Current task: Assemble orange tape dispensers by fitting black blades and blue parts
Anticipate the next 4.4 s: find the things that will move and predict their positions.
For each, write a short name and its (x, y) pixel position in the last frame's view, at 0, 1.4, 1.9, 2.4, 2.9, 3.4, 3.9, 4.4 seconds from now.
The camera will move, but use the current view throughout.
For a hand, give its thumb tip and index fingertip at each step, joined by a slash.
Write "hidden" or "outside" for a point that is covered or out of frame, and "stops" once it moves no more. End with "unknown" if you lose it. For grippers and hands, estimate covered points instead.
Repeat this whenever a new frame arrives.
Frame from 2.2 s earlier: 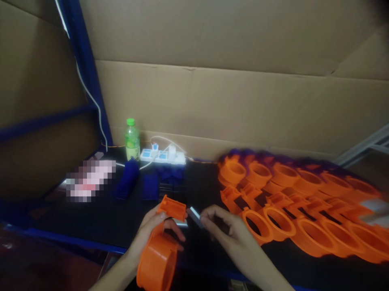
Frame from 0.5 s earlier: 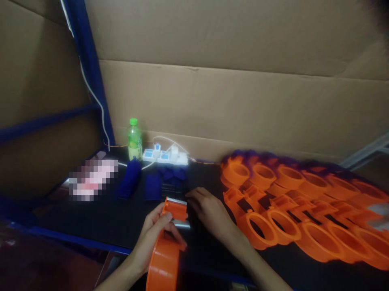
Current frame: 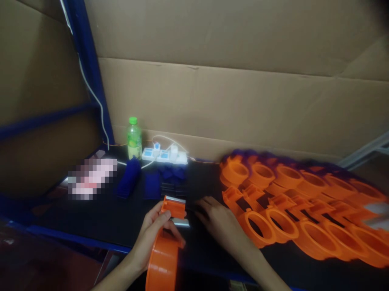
silver metal blade: (175, 199) (173, 200) (176, 200) (173, 198) (164, 199) stops
black plastic insert: (193, 208) (174, 207) (176, 207) (173, 205) (165, 204) stops
small blue side cap: hidden hidden (180, 173) (180, 173) (182, 199) (179, 205) (177, 210) (177, 210)
left hand: (171, 208)/(179, 205) (175, 212)/(178, 205) (173, 210)/(179, 205) (170, 208)/(176, 205) (167, 205)/(167, 200) (164, 203)/(168, 202) (165, 205)/(172, 204) (164, 206)/(167, 202)
right hand: (201, 210)/(193, 205) (185, 213)/(182, 204) (178, 176)/(182, 171) (182, 171)/(182, 173) (186, 201)/(185, 195) (187, 210)/(175, 195) (183, 212)/(177, 209) (184, 213)/(178, 208)

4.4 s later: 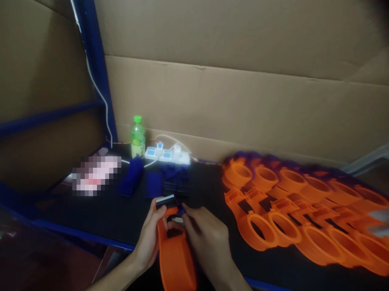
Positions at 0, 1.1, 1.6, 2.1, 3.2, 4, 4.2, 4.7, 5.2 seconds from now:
orange tape dispenser body: (174, 249) (168, 258) (177, 255) (172, 251) (168, 245) (172, 245) (172, 241) (177, 237) (176, 241)
silver metal blade: (165, 198) (165, 204) (166, 200) hidden (156, 197) (161, 199) (155, 196) hidden hidden
small blue side cap: (180, 209) (172, 214) (173, 208) (162, 211) (149, 210) (156, 214) (152, 211) (156, 210) (157, 225)
flat blue cover plate: (154, 184) (154, 184) (154, 184) (154, 184) (169, 168) (187, 207) (191, 208) (183, 222) (188, 242)
left hand: (167, 205)/(170, 201) (166, 206)/(169, 203) (165, 204)/(184, 205) (166, 206)/(174, 216) (151, 204)/(172, 209) (163, 213)/(172, 200) (157, 206)/(172, 199) (162, 206)/(165, 189) (166, 226)/(161, 197)
right hand: (187, 213)/(181, 207) (178, 226)/(171, 212) (188, 222)/(175, 210) (183, 207)/(171, 202) (176, 169)/(177, 168) (191, 222)/(181, 201) (194, 219)/(189, 195) (187, 232)/(177, 204) (184, 217)/(182, 209)

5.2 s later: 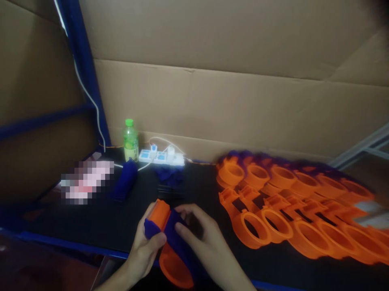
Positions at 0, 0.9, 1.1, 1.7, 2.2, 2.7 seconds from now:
orange tape dispenser body: (170, 245) (170, 248) (168, 244) (194, 177) (202, 171) (203, 171)
small blue side cap: (151, 229) (152, 239) (147, 220) (195, 158) (206, 157) (207, 157)
flat blue cover plate: (181, 245) (181, 248) (176, 228) (201, 166) hidden hidden
left hand: (160, 230)/(155, 200) (165, 247)/(166, 207) (157, 218)/(156, 198) (156, 218)/(163, 193) (160, 224)/(167, 199) (161, 225)/(171, 206)
right hand: (177, 220)/(175, 212) (179, 218)/(177, 219) (166, 259)/(165, 223) (190, 181)/(199, 167) (197, 170)/(208, 162) (198, 171)/(206, 166)

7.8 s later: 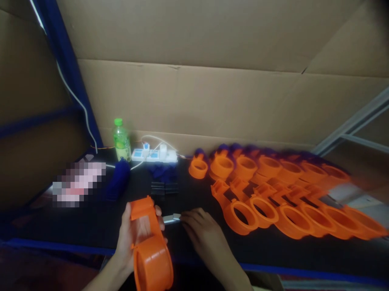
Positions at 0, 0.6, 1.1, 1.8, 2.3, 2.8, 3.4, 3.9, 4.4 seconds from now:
orange tape dispenser body: (150, 245) (161, 247) (153, 254) (163, 259) (168, 262) (168, 261) (169, 263) (169, 264) (168, 255)
silver metal blade: (176, 217) (192, 215) (195, 246) (194, 227) (194, 232) (193, 230) (184, 227) (172, 222) (171, 212)
left hand: (133, 200)/(155, 202) (153, 206)/(161, 190) (160, 214)/(166, 208) (167, 221)/(177, 211) (178, 240)/(186, 227) (179, 234)/(183, 236) (184, 240)/(184, 237) (183, 238)/(184, 235) (173, 216)/(179, 215)
right hand: (188, 221)/(179, 219) (201, 216)/(195, 217) (203, 246)/(194, 241) (204, 234)/(198, 228) (206, 236)/(196, 230) (204, 233)/(197, 233) (190, 225)/(191, 231) (179, 222)/(177, 223) (179, 191)/(177, 188)

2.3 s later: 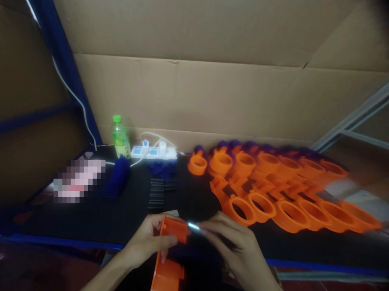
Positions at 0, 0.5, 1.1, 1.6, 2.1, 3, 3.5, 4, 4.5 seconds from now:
orange tape dispenser body: (168, 255) (167, 254) (168, 256) (169, 257) (168, 248) (169, 246) (170, 246) stops
silver metal blade: (193, 226) (192, 225) (183, 221) (172, 217) (171, 208) (173, 203) stops
black plastic insert: hidden hidden hidden hidden (174, 187) (190, 203) (190, 213) (173, 211) (171, 211)
left hand: (178, 234)/(185, 222) (178, 228)/(183, 230) (184, 234)/(184, 231) (182, 232)/(183, 230) (172, 212)/(178, 211) (173, 219)/(176, 202) (174, 217)/(176, 203) (174, 219)/(176, 205) (173, 218)/(171, 196)
right hand: (205, 230)/(195, 225) (203, 228)/(196, 228) (189, 220)/(190, 225) (179, 217)/(176, 218) (178, 187)/(176, 184) (196, 202)/(188, 196) (198, 214)/(198, 207) (184, 211)/(180, 205) (182, 212)/(179, 207)

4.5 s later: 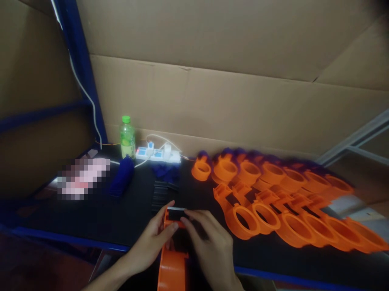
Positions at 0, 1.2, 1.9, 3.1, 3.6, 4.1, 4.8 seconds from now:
orange tape dispenser body: (172, 254) (161, 255) (165, 251) (165, 252) (161, 255) (156, 258) (156, 259)
silver metal blade: (176, 209) (166, 205) (162, 199) (155, 197) (156, 198) (158, 202) (161, 203)
black plastic insert: (176, 215) (168, 211) (164, 204) (157, 202) (157, 203) (158, 207) hidden
small blue side cap: hidden (178, 178) (179, 182) (163, 203) (161, 205) (162, 212) (162, 214)
left hand: (177, 223)/(174, 199) (166, 207)/(172, 207) (162, 204)/(165, 205) (156, 201)/(157, 205) (156, 202)/(156, 206) (156, 203)/(159, 204) (159, 204)/(162, 202)
right hand: (187, 218)/(184, 212) (181, 178)/(178, 177) (182, 179)/(181, 180) (169, 206)/(164, 204) (169, 210)/(164, 207) (170, 218)/(164, 211) (174, 224)/(164, 217)

